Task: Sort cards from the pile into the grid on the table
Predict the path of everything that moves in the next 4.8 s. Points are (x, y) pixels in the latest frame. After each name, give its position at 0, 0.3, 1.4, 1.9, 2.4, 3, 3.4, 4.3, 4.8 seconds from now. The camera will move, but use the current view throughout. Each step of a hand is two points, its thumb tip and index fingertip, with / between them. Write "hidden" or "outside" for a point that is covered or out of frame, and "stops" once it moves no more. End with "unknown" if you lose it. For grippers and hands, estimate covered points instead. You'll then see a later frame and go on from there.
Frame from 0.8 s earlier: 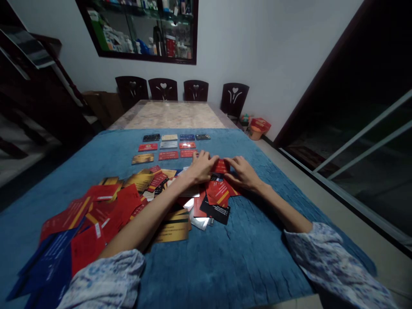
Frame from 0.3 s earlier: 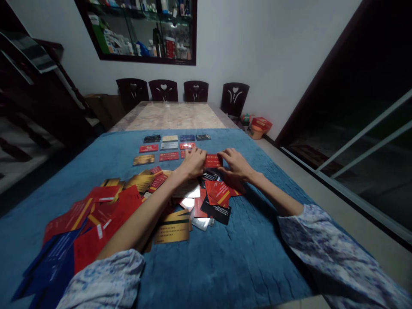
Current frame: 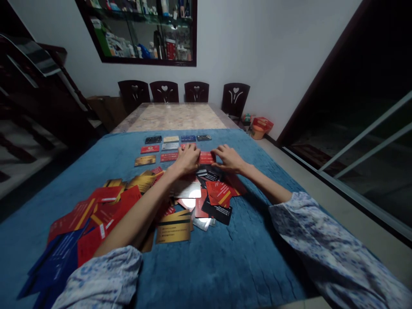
red card: (206, 158) (197, 153) (189, 152) stops
left hand: (196, 162)/(199, 157) (189, 161)/(191, 157) (183, 161)/(185, 158) unknown
right hand: (211, 165)/(210, 153) (204, 160)/(205, 155) (197, 159)/(196, 155) (197, 159)/(196, 157) (198, 156)/(196, 150) (205, 167)/(199, 165) (203, 178)/(199, 172) (209, 169)/(206, 169) (209, 163)/(207, 167)

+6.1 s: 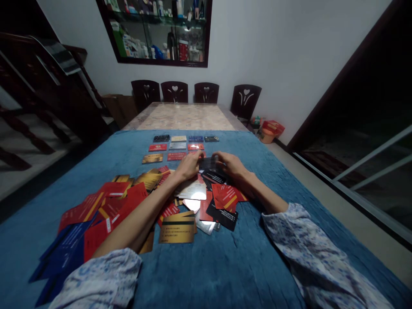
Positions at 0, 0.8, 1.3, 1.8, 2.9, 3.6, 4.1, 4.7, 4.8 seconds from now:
silver-gray card: (208, 163) (208, 162) (210, 160) (203, 157) (181, 147) (178, 146) stops
left hand: (196, 164)/(204, 158) (198, 166)/(203, 159) (200, 164)/(205, 155) (193, 162)/(197, 153) (172, 154)/(177, 149) (170, 151)/(173, 148) unknown
right hand: (218, 164)/(211, 158) (218, 167)/(211, 157) (218, 164)/(213, 154) (209, 163)/(206, 152) (187, 154)/(188, 148) (184, 151)/(184, 147) stops

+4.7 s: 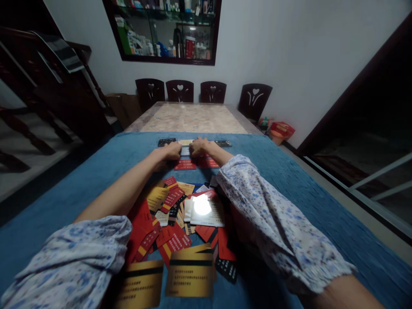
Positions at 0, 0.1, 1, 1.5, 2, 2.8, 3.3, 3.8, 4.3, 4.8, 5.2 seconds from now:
black card with white text: (230, 191) (230, 191) (230, 191) (230, 191) (230, 191) (230, 186) (229, 185) (228, 185) (228, 180) (227, 178) (228, 176)
left hand: (175, 158)/(181, 153) (175, 158)/(180, 152) (191, 168)/(199, 166) (204, 179)/(213, 176) (217, 192)/(227, 195) (214, 191)/(224, 188) (218, 188)/(224, 188) (217, 184)/(224, 185) (216, 178)/(224, 181) (214, 179)/(225, 172) (214, 180)/(223, 171)
right hand: (194, 155)/(192, 151) (194, 156)/(192, 151) (209, 165)/(206, 164) (228, 176)/(223, 176) (234, 187)/(229, 188) (231, 195)/(225, 182) (236, 191)/(228, 184) (239, 182)/(234, 184) (239, 177)/(229, 175) (238, 177)/(229, 170) (237, 176)/(228, 169)

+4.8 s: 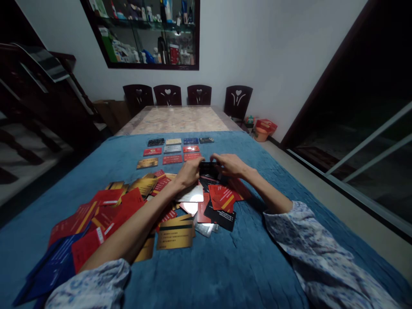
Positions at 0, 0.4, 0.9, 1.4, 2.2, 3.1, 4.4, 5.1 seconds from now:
black card with white text: (208, 168) (209, 166) (209, 166) (208, 166) (205, 165) (183, 164) (160, 151) (155, 144)
left hand: (197, 169)/(206, 163) (197, 171)/(205, 163) (198, 171)/(204, 163) (201, 173)/(204, 161) (197, 172)/(200, 166) (174, 172)/(178, 165) (155, 159)/(157, 154) (150, 151)/(152, 147)
right hand: (217, 166)/(210, 161) (217, 166)/(209, 161) (217, 173)/(209, 160) (216, 172)/(209, 160) (212, 172)/(207, 162) (189, 172)/(186, 162) (167, 158)/(167, 150) (161, 149)/(161, 143)

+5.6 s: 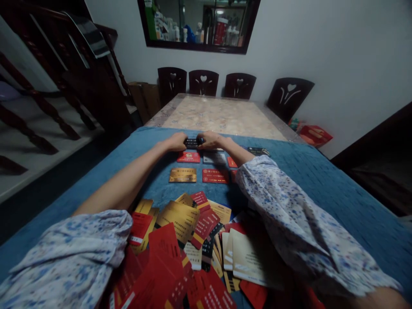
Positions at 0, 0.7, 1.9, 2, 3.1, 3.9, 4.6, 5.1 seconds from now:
left hand: (183, 149)/(187, 145) (183, 149)/(190, 145) (183, 150)/(190, 141) (183, 150)/(190, 141) (207, 166)/(210, 162) (233, 191)/(241, 187) (253, 214)/(263, 216) (254, 211)/(262, 212)
right hand: (199, 148)/(198, 142) (200, 149)/(194, 142) (201, 148)/(193, 139) (201, 148)/(194, 139) (218, 161)/(211, 162) (247, 187)/(242, 190) (275, 213)/(263, 209) (272, 221)/(263, 206)

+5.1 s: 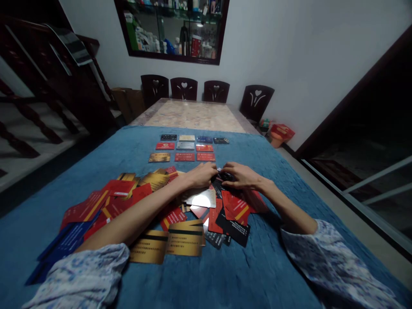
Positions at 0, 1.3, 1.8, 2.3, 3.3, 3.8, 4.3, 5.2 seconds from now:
black card with white text: (224, 177) (224, 177) (223, 173) (223, 168) (223, 169) (222, 169) (219, 169) (207, 168)
left hand: (210, 178)/(217, 179) (220, 178)/(216, 182) (212, 172)/(219, 175) (212, 171)/(222, 163) (210, 173)/(220, 166) (213, 174)/(219, 167) (211, 175)/(217, 166) (198, 174)/(204, 166)
right hand: (222, 184)/(219, 176) (229, 179)/(224, 179) (232, 171)/(227, 175) (231, 170)/(222, 166) (230, 178)/(224, 164) (229, 178)/(224, 166) (228, 177)/(223, 166) (215, 176)/(209, 163)

